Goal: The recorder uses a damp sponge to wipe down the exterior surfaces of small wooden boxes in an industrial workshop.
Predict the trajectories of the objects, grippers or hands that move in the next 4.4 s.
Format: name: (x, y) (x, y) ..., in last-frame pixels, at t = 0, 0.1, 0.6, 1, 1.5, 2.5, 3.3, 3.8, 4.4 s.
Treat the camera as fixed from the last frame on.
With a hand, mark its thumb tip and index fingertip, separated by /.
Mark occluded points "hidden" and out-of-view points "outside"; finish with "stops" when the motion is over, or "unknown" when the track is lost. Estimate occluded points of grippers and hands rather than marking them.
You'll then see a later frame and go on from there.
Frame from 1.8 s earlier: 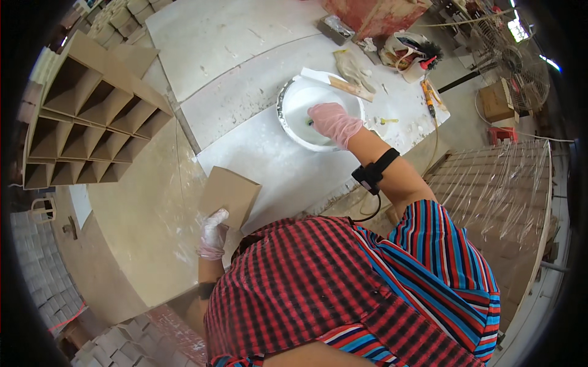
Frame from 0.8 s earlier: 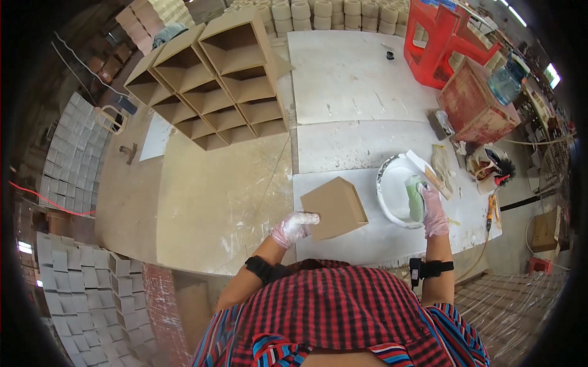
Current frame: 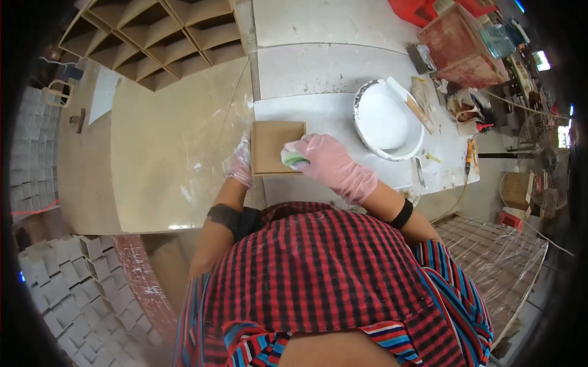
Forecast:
small square wooden box: (278, 147) (282, 147) (291, 148) (292, 145) (293, 143) (292, 145) (293, 146) (287, 148) (297, 144)
green sponge: (295, 158) (291, 145) (301, 138) (280, 134) (262, 160) (254, 128) (317, 157) (277, 143) (290, 150)
left hand: (246, 132)/(262, 133) (250, 133)/(265, 133) (260, 140)/(258, 133) (258, 142)/(256, 134) (263, 141)/(260, 136) (259, 142)/(259, 135) (258, 140)/(259, 135) (253, 144)/(255, 140) (260, 138)/(265, 141)
right hand: (299, 157)/(292, 143) (294, 148)/(291, 134) (305, 146)/(305, 134) (285, 142)/(282, 133) (270, 168)/(256, 157) (264, 133)/(256, 122) (315, 161)/(314, 153) (280, 145)/(277, 134) (292, 148)/(294, 132)

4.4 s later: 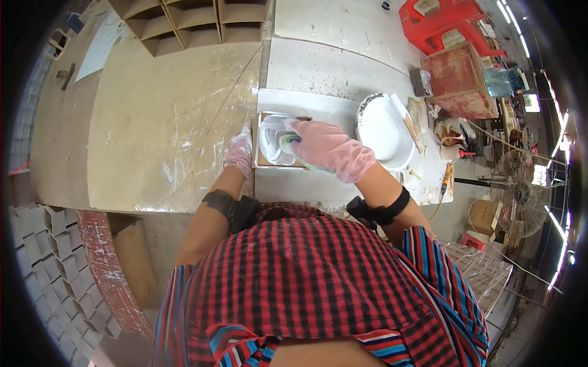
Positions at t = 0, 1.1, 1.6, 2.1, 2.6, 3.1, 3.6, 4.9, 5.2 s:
green sponge: (289, 144) (320, 164) (314, 144) (315, 144) (325, 175) (326, 163) (318, 153) (282, 117) (269, 158)
right hand: (293, 142)/(295, 126) (332, 164)/(311, 156) (320, 137)/(305, 131) (325, 141)/(302, 124) (334, 175)/(308, 154) (333, 165)/(317, 135) (329, 153)/(308, 140) (290, 123)/(289, 103) (278, 160)/(269, 145)

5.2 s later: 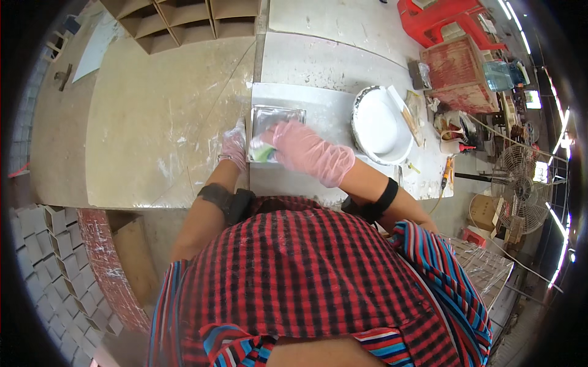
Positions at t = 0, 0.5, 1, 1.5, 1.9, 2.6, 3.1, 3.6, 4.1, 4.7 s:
small square wooden box: (277, 133) (272, 134) (279, 130) (275, 132) (274, 132) (261, 114) (261, 123) (266, 119) (274, 123) (272, 121)
green sponge: (264, 151) (252, 137) (266, 143) (264, 114) (262, 155) (348, 135) (273, 86) (288, 101) (273, 143) (271, 148)
left hand: (245, 128)/(241, 125) (237, 125)/(239, 128) (245, 121)/(243, 125) (237, 120)/(246, 129) (244, 124)/(243, 132) (271, 121)/(268, 112) (266, 153)/(255, 143) (270, 151)/(260, 148) (264, 159)/(254, 103) (265, 155)/(252, 104)
right hand: (273, 153)/(264, 139) (257, 136)/(245, 123) (275, 140)/(266, 129) (270, 114)/(271, 104) (270, 153)/(255, 145) (358, 119)/(344, 110) (278, 88)/(276, 76) (295, 108)/(293, 96) (281, 144)/(284, 135) (277, 155)/(273, 138)

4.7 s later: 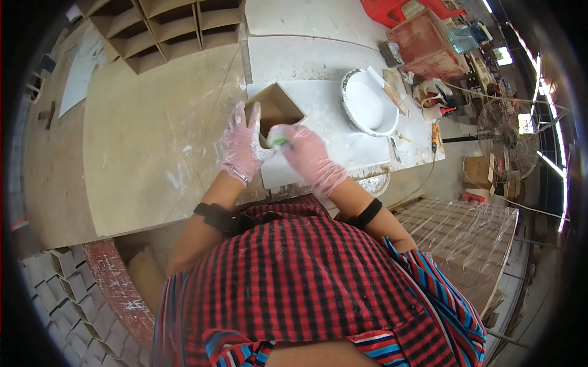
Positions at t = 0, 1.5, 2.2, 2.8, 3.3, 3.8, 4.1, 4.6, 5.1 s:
small square wooden box: (274, 115) (267, 124) (272, 119) (268, 120) (262, 124) (246, 132) (237, 101) (234, 72) (247, 71)
green sponge: (278, 139) (242, 110) (277, 80) (324, 132) (333, 137) (323, 134) (322, 137) (328, 147) (336, 102)
left hand: (272, 147)/(254, 102) (279, 149)/(238, 108) (277, 149)/(237, 110) (264, 154)/(228, 114) (281, 131)/(283, 129) (243, 122)/(253, 118) (212, 93)/(230, 86) (200, 64)/(231, 49) (213, 59)/(242, 43)
right hand: (285, 144)/(278, 129) (254, 108)/(243, 102) (279, 80)/(274, 76) (323, 129)/(320, 118) (329, 128)/(328, 123) (320, 126)/(318, 120) (319, 126)/(316, 118) (325, 136)/(323, 129) (332, 95)/(330, 82)

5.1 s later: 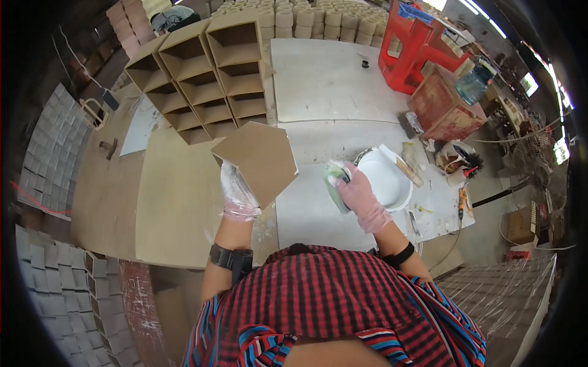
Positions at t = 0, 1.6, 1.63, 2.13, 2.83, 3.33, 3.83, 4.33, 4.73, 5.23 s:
small square wooden box: (256, 162) (287, 149) (283, 145) (278, 150) (280, 168) (288, 163) (281, 166) (283, 160) (287, 150) (276, 151)
green sponge: (337, 184) (266, 176) (272, 167) (343, 137) (370, 190) (388, 189) (373, 190) (398, 185) (316, 170) (307, 158)
left hand: (231, 153)/(252, 140) (275, 145)/(287, 130) (265, 141)/(284, 128) (253, 141)/(273, 131) (269, 163)/(278, 153) (294, 166)/(287, 150) (293, 170)/(283, 152) (270, 151)/(281, 138) (265, 147)/(281, 135) (252, 147)/(269, 135)
right hand: (332, 178)/(333, 165) (283, 175)/(284, 161) (284, 172)/(285, 159) (337, 145)/(344, 134) (370, 190)/(374, 185) (386, 177)/(382, 179) (375, 191)/(378, 186) (401, 170)/(392, 169) (321, 176)/(319, 160) (309, 165)/(308, 154)

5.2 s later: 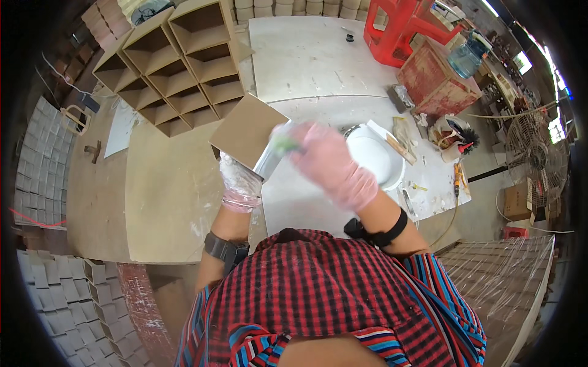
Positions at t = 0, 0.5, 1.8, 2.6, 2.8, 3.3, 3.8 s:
small square wooden box: (252, 137) (273, 153) (274, 165) (242, 148) (244, 145) (238, 145) (243, 145)
green sponge: (286, 142) (293, 128) (234, 136) (246, 121) (259, 109) (250, 107) (246, 162)
left hand: (225, 135)/(244, 120) (243, 139)/(265, 133) (254, 149)/(271, 143) (214, 133)/(231, 118) (217, 128)/(237, 111) (212, 133)/(229, 116) (219, 133)/(239, 123)
right hand: (288, 149)/(286, 137) (300, 134)/(291, 122) (247, 142)/(238, 129) (245, 134)/(249, 117) (256, 125)/(258, 109) (244, 129)/(246, 109) (255, 166)/(242, 150)

